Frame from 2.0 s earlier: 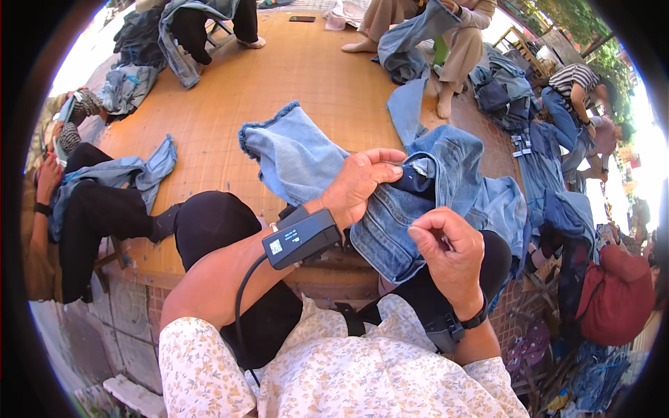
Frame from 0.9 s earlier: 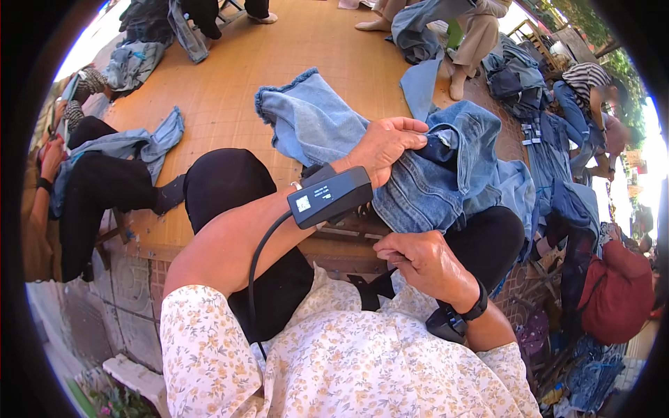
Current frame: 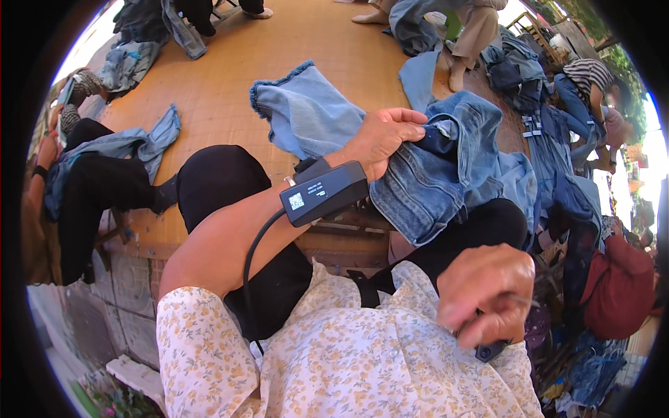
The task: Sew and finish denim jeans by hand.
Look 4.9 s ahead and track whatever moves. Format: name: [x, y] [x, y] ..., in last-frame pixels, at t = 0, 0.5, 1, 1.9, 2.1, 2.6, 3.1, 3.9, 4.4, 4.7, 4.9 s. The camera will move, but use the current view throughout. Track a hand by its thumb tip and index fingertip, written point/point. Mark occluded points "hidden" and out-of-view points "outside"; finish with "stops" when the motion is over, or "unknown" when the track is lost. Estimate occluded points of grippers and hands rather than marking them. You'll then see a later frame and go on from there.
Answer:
blue denim jeans with frayed hems: [423, 167] [423, 169] [418, 168] [425, 160] [419, 157] [416, 157] [417, 156] [440, 166] [450, 159] [458, 134] [456, 114]
small metal thread snips: [514, 303] [495, 198] [471, 174] [481, 116] [482, 106] [460, 167] [415, 261] [529, 184] [536, 171] [554, 136] [576, 116]
left hand: [424, 132]/[428, 122] [417, 135]/[422, 126] [417, 135]/[423, 126] [409, 128]/[415, 121] [410, 129]/[416, 123] [406, 126]/[411, 120] [401, 118]/[406, 112] [412, 163]/[419, 146] [427, 167]/[429, 137] [447, 149]/[441, 104] [440, 120]/[433, 77]
right hand: [459, 343]/[453, 321] [455, 197]/[460, 189] [437, 162]/[451, 166] [471, 111]/[477, 99] [463, 102]/[466, 101] [460, 178]/[458, 200] [393, 256]/[402, 240] [513, 174]/[510, 168] [514, 154]/[511, 146] [527, 116]/[518, 103] [536, 90]/[522, 74]

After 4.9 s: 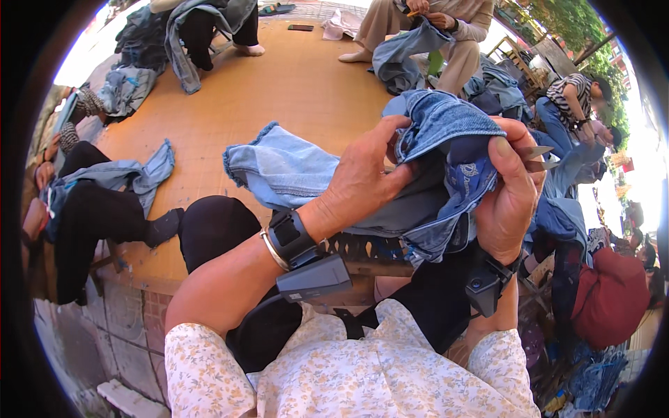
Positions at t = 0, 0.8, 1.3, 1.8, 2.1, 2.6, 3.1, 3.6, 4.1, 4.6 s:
blue denim jeans with frayed hems: [423, 167] [412, 197] [419, 181] [401, 143] [372, 227] [369, 229] [373, 232] [399, 172] [385, 216] [380, 218]
small metal thread snips: [536, 159] [487, 168] [509, 143] [556, 139] [462, 268] [488, 252] [440, 211] [547, 179] [464, 222] [458, 232]
left hand: [411, 170]/[405, 129] [408, 191]/[410, 179] [380, 153]/[385, 146] [288, 84]/[298, 72] [297, 139]/[299, 150] [338, 176]/[339, 195] [365, 186]/[381, 197] [291, 111]/[316, 100] [324, 248]/[304, 242] [337, 195]/[325, 217]
right hand: [496, 140]/[484, 124] [469, 181]/[476, 152] [490, 138]/[490, 139] [530, 124]/[527, 127] [445, 289]/[451, 278] [472, 268]/[468, 256] [433, 225]/[425, 217] [508, 164]/[508, 154] [457, 236]/[448, 231] [456, 241]/[447, 234]

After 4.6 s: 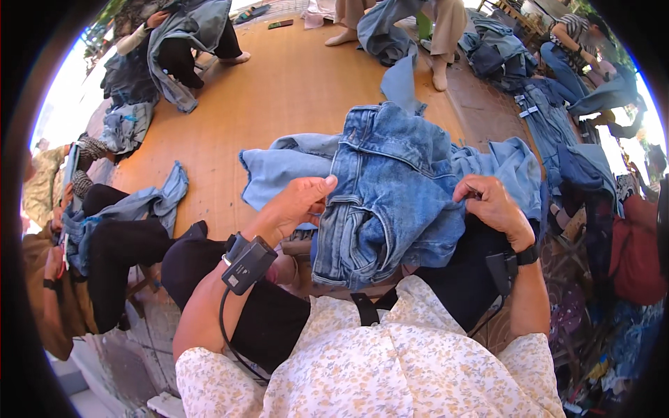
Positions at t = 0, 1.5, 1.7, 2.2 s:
blue denim jeans with frayed hems: [385, 193] [378, 191] [377, 194] [372, 196]
small metal thread snips: [473, 195] [473, 195] [452, 182] [401, 178]
left hand: [336, 179]/[330, 202] [344, 181]/[355, 173] [349, 186]/[354, 169] [355, 193]/[358, 170]
right hand: [472, 205]/[462, 199] [477, 203]/[463, 194] [441, 190]/[433, 176] [376, 185]/[384, 183]

